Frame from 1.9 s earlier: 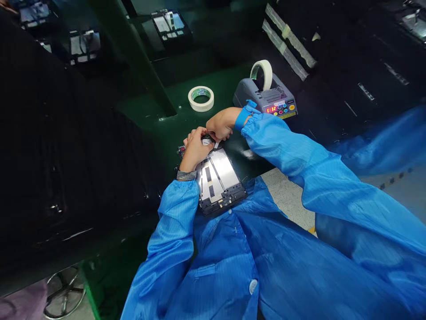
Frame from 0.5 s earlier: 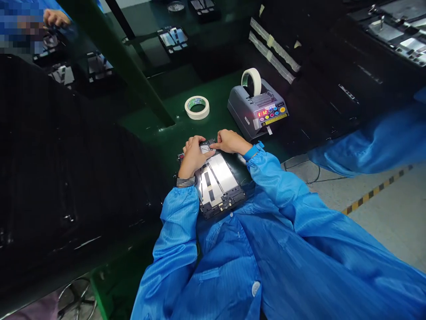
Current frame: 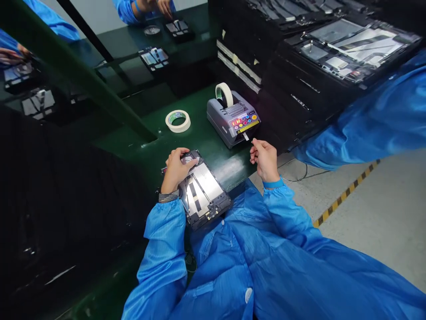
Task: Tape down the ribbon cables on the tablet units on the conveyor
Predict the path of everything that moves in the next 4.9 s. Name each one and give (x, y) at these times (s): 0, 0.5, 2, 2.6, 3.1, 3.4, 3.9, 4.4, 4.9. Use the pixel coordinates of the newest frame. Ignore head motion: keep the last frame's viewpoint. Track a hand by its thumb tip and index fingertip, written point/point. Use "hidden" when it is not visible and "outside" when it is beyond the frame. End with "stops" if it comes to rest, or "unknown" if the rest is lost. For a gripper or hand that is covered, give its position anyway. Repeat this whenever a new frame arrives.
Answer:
short white tape strip: (246, 136) (246, 137) (159, 170) (167, 165) (159, 164) (157, 165) (157, 160) hidden hidden
left hand: (194, 160)/(189, 152) (170, 178)/(164, 170) (172, 181)/(165, 171) (171, 181)/(170, 175) (170, 180)/(172, 177) (170, 180)/(172, 177) (170, 179)/(171, 175) (169, 180)/(166, 173) (169, 181)/(168, 173)
right hand: (253, 137)/(255, 145) (247, 136)/(249, 143) (176, 173)/(165, 173) (174, 180)/(172, 171) (175, 174)/(164, 169) (177, 172)/(163, 170) (172, 173)/(162, 167) (172, 187)/(169, 180) (171, 187)/(169, 181)

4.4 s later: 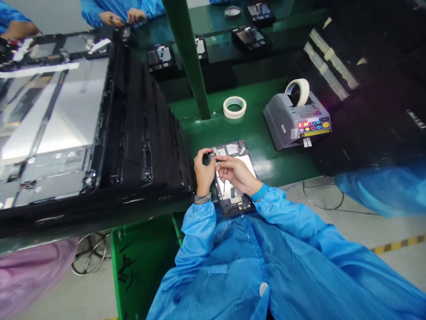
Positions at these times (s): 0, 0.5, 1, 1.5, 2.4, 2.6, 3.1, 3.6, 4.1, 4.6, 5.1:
stack of open tablet units: (236, 179) (236, 178) (235, 179) (235, 179) (236, 179) (236, 179) (236, 180) (237, 178) (237, 177) (240, 178) (242, 170)
left hand: (212, 159)/(212, 152) (212, 159)/(214, 152) (213, 159)/(216, 155) (213, 159)/(216, 153) (213, 158)/(216, 153) (213, 158)/(216, 153) (214, 158)/(216, 153) (216, 157)/(214, 153) (218, 160)/(211, 152) (232, 182)/(223, 176) (234, 162)/(225, 160)
right hand: (219, 166)/(216, 158) (218, 165)/(216, 159) (218, 161)/(215, 159) (223, 157)/(215, 158) (223, 160)/(218, 157) (225, 162)/(217, 157) (234, 154)/(223, 152) (254, 158)/(247, 153) (252, 170)/(253, 157) unknown

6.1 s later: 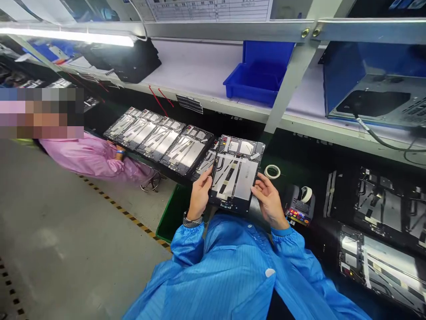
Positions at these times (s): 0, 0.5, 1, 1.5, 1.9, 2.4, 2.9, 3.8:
stack of open tablet units: (234, 172) (221, 169) (219, 166) (218, 162) (218, 161) (216, 162) stops
left hand: (213, 177)/(213, 166) (202, 172)/(203, 163) (207, 165)/(204, 157) (211, 163)/(205, 155) (211, 166)/(210, 159) (193, 171)/(184, 164) (197, 178)/(181, 178) (199, 177)/(183, 177)
right hand: (252, 188)/(256, 174) (234, 182)/(236, 173) (227, 178)/(233, 173) (227, 173)/(234, 164) (227, 174)/(234, 165) (226, 175)/(233, 165) (234, 153)/(240, 143) (231, 157)/(240, 144)

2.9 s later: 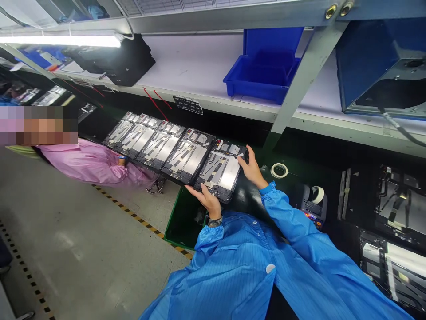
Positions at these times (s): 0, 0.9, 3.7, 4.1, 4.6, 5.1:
left hand: (201, 185)/(185, 185) (203, 184)/(186, 184) (148, 174)/(162, 157) (178, 175)/(187, 160) (198, 185)/(209, 173) (209, 190)/(215, 177)

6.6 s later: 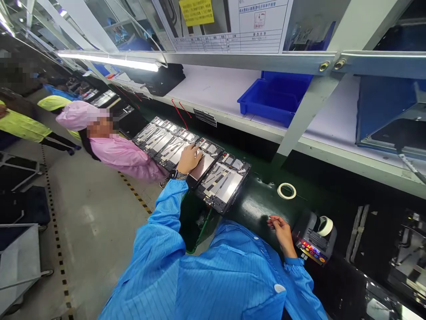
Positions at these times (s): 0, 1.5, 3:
left hand: (201, 153)/(200, 146) (183, 139)/(181, 135) (290, 243)/(300, 240)
right hand: (271, 217)/(270, 217) (276, 222)/(274, 221) (293, 277)/(291, 275)

